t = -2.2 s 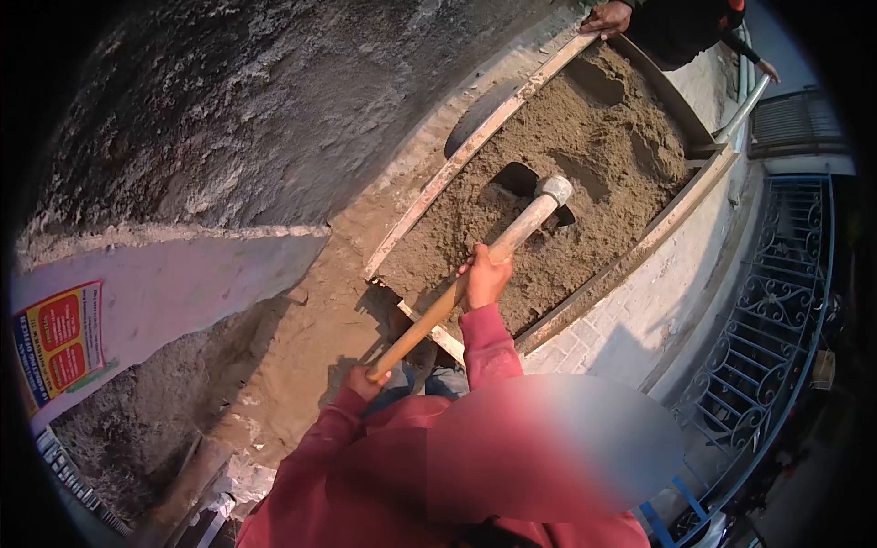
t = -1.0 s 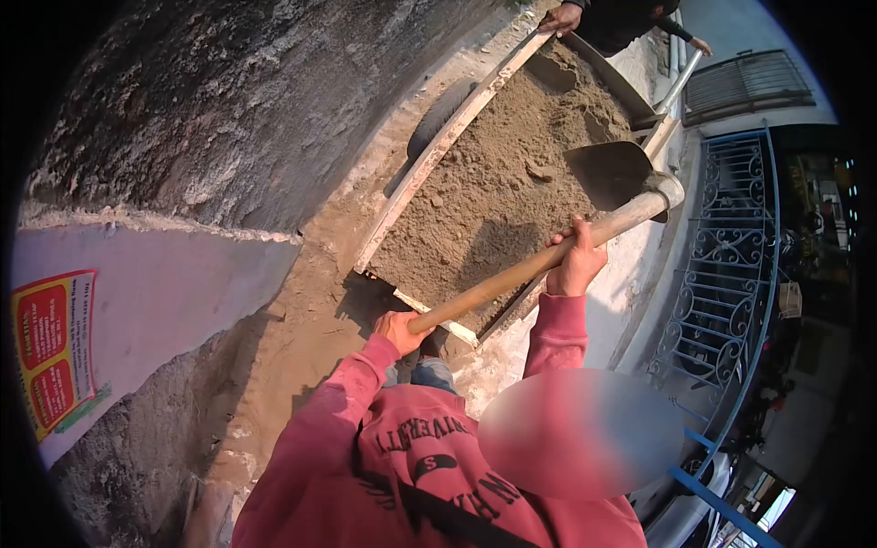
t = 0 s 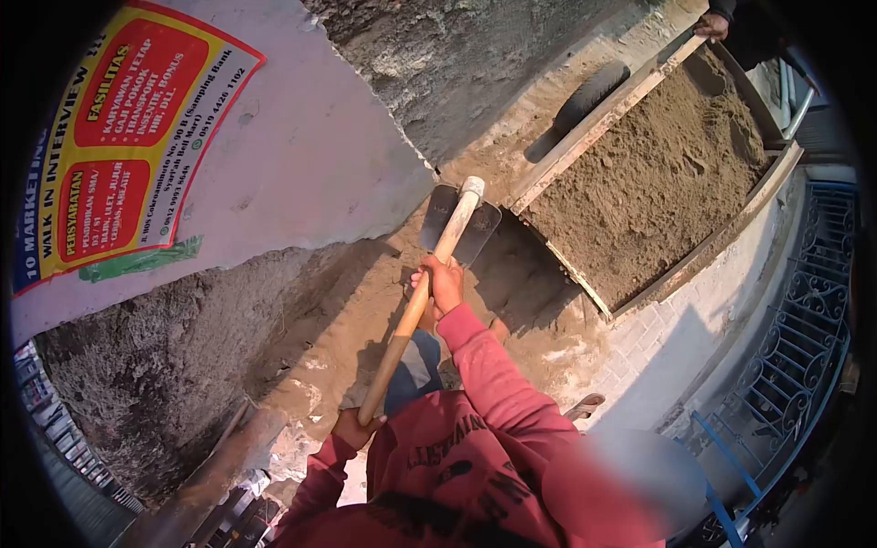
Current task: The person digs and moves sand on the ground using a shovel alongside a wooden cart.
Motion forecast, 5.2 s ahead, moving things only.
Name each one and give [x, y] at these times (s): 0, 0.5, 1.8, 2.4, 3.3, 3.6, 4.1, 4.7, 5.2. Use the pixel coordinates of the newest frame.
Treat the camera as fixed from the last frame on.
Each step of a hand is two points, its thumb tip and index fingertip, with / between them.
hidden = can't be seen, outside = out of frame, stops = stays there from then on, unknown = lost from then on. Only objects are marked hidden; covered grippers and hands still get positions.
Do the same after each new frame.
wooden-handled hoe (shovel): [434, 267] [476, 174] [467, 286] [789, 199] [548, 202] [452, 216] [415, 239] [409, 280] [575, 304]
left hand: [386, 419]/[371, 424] [447, 261]/[433, 267] [447, 308]/[447, 301] [830, 272]/[824, 194] [421, 347]/[411, 345] [398, 331]/[387, 333] [382, 290]/[369, 295] [390, 312]/[373, 314] [538, 509]/[605, 400]
right hand: [428, 255]/[431, 257] [467, 173]/[475, 179] [480, 263]/[479, 263] [781, 162]/[777, 165] [504, 202]/[513, 202] [437, 217]/[440, 221] [417, 232]/[418, 243] [425, 257]/[422, 262] [578, 241]/[577, 244]

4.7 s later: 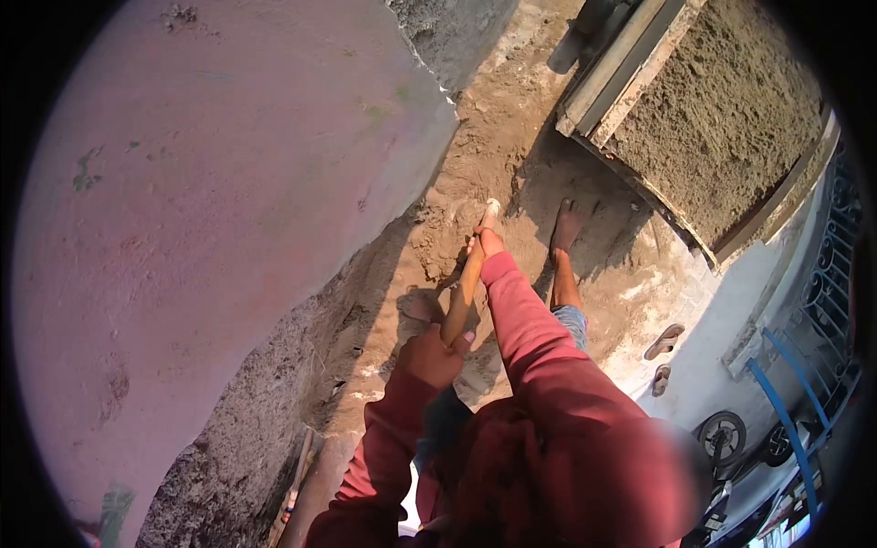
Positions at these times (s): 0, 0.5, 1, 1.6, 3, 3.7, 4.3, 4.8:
wooden-handled hoe (shovel): [471, 270] [823, 407] hidden [833, 381] [574, 506] [577, 419] [530, 398] [533, 482]
right hand: [477, 224]/[475, 232] [759, 220]/[755, 223] unknown

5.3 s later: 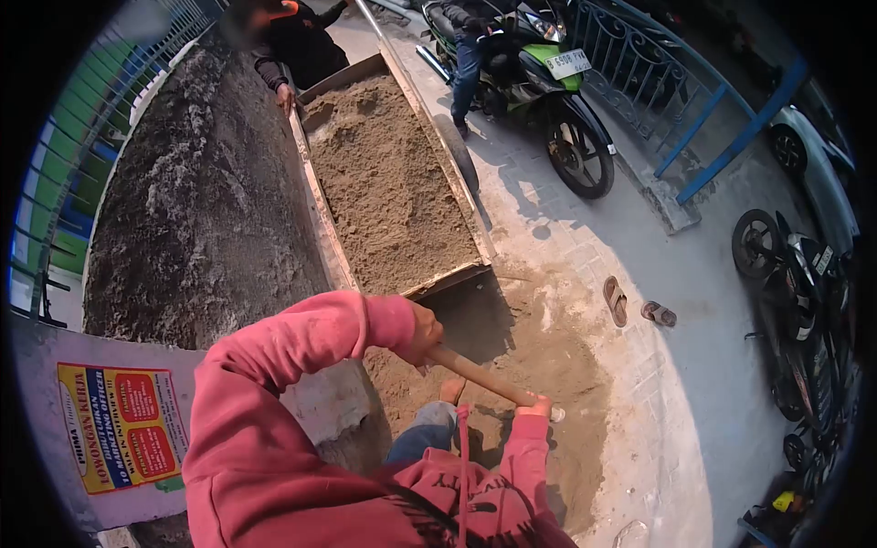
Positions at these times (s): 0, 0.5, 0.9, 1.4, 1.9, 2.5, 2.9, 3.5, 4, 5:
wooden-handled hoe (shovel): [500, 386] [418, 254] [517, 447] [550, 453] [528, 417] [499, 460] [470, 397] [460, 304] [560, 399] [480, 413]
left hand: [417, 361]/[420, 343] [265, 203]/[261, 191] [417, 462]/[410, 449] [503, 484]/[488, 473] [483, 459]/[470, 460] [481, 482]/[464, 475] [397, 373]/[396, 360] [328, 286]/[319, 273] [513, 428]/[492, 424] [460, 419]/[442, 413]
right hand: [537, 395]/[535, 397] [477, 267]/[467, 265] [544, 432]/[540, 434] [560, 438]/[555, 441] [530, 410]/[526, 417] [510, 449]/[505, 451] [516, 408]/[511, 410] [510, 302]/[505, 304] [573, 385]/[570, 389] [502, 404]/[498, 407]

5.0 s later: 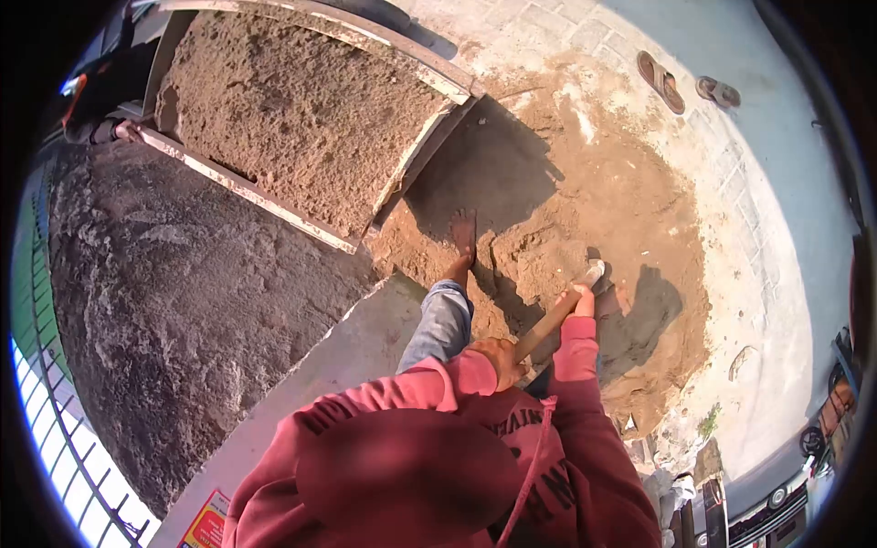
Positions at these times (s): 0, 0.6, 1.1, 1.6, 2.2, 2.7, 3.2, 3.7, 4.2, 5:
wooden-handled hoe (shovel): [552, 319] [253, 188] [519, 193] [537, 135] [481, 231] [535, 265] [593, 281] hidden [109, 128] [277, 92]
left hand: [524, 366]/[499, 357] [168, 255]/[164, 239] [395, 308]/[380, 302] [522, 195]/[508, 201] [462, 308]/[453, 310] [517, 342]/[489, 342] [396, 497]/[423, 463] unknown
right hand: [577, 282]/[574, 286] [335, 134]/[348, 132] [570, 129]/[572, 134] [547, 97]/[551, 102] [480, 217]/[491, 217] [542, 229]/[541, 230] [643, 208]/[644, 212] [155, 58]/[153, 63] [84, 126]/[87, 121] [201, 31]/[227, 41]

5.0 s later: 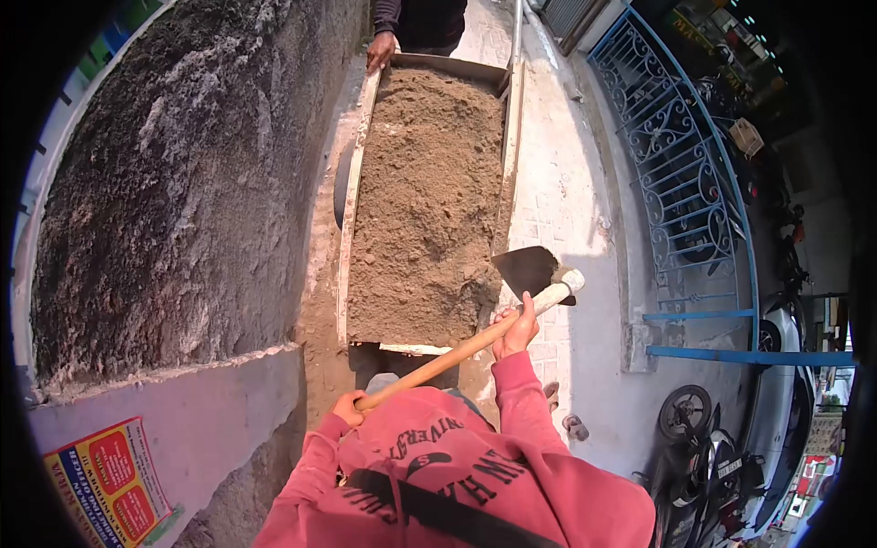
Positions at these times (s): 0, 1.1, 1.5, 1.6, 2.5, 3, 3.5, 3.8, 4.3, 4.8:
wooden-handled hoe (shovel): [486, 336] [510, 326] [511, 267] [509, 266] [496, 248] [536, 256] [547, 244] [551, 243] [551, 247] [548, 230]
left hand: [374, 411]/[370, 402] [433, 421]/[414, 424] [488, 383]/[473, 381] [491, 386]/[475, 381] [342, 502]/[340, 504] [335, 418]/[327, 419] [454, 209]/[436, 214] [440, 215]/[429, 218] [295, 245]/[296, 251] [325, 434]/[337, 442]
right hand: [530, 292]/[519, 306] [543, 268]/[539, 273] [517, 222]/[516, 227] [509, 217]/[514, 222] [481, 217]/[496, 223] [529, 221]/[532, 236] [539, 225]/[543, 237] [543, 225]/[546, 236] [541, 226]/[543, 237] [540, 213]/[541, 234]

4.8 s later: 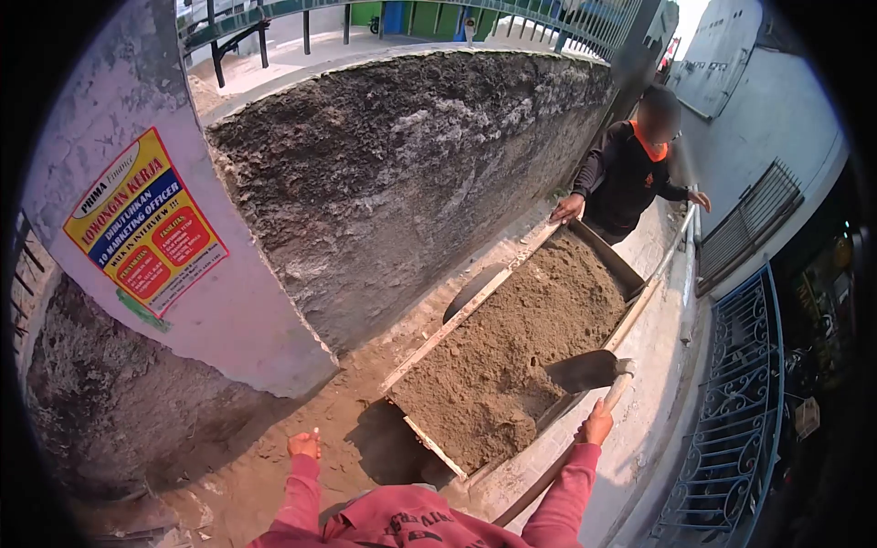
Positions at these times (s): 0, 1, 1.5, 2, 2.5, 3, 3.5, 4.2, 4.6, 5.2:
right hand: [603, 397]/[593, 414] [605, 386]/[595, 401] [602, 388]/[593, 403] [603, 385]/[595, 401] [604, 382]/[597, 397] [604, 382]/[597, 398] [603, 381]/[596, 395] [605, 372]/[598, 385] stops

